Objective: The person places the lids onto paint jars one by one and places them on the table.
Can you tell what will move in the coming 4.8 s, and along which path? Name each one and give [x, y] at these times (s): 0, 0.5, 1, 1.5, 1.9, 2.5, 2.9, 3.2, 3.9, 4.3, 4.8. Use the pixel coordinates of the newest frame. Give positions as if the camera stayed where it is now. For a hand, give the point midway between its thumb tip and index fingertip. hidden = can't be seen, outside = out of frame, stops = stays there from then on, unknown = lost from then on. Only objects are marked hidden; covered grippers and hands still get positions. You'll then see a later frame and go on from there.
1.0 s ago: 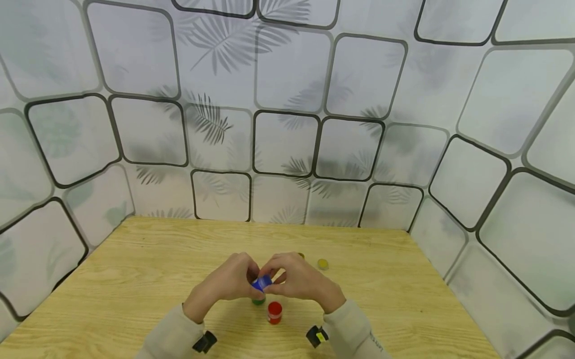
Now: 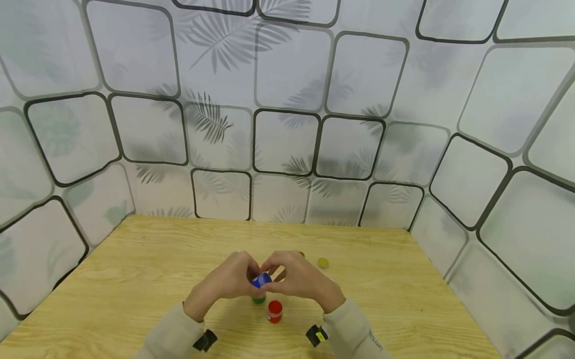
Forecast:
blue paint jar: [259, 282] [258, 283] [258, 284] [257, 283] [253, 277] [250, 266] [250, 262] [250, 264] [248, 268] stops
blue jar lid: [265, 279] [264, 281] [264, 282] [263, 280] [258, 273] [252, 262] [251, 258] [251, 260] [248, 263] stops
left hand: [264, 291] [264, 290] [264, 292] [263, 289] [257, 283] [252, 269] [250, 267] [249, 266] [246, 267] [258, 258] [293, 256]
right hand: [260, 282] [261, 285] [260, 285] [267, 282] [274, 287] [276, 283] [286, 273] [295, 270] [300, 267] [310, 263] [311, 260]

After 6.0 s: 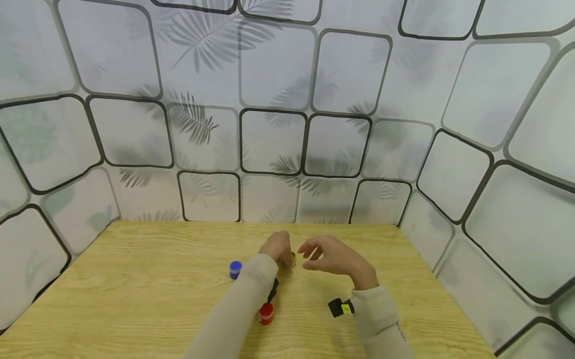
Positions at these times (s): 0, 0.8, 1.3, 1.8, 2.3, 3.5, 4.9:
yellow paint jar: [292, 259] [289, 244] [284, 246] [272, 257] [267, 273] stops
yellow jar lid: [313, 261] [313, 261] [313, 261] [313, 261] [313, 261] hidden [289, 260]
left hand: [287, 257] [287, 248] [283, 252] [273, 263] [269, 280] stops
right hand: [301, 260] [302, 260] [300, 261] [302, 260] [305, 262] [311, 267] [285, 264]

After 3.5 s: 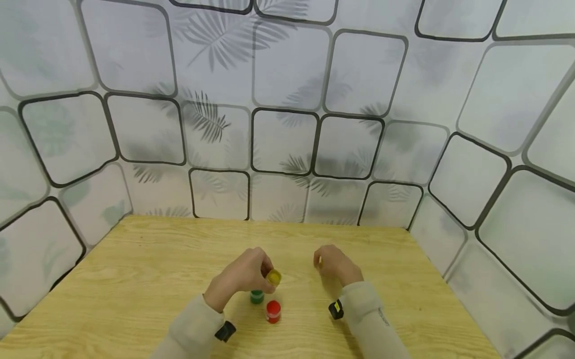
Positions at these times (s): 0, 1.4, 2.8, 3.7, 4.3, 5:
yellow jar lid: hidden [299, 260] [286, 273] stops
right hand: [319, 267] [295, 264] [283, 275] stops

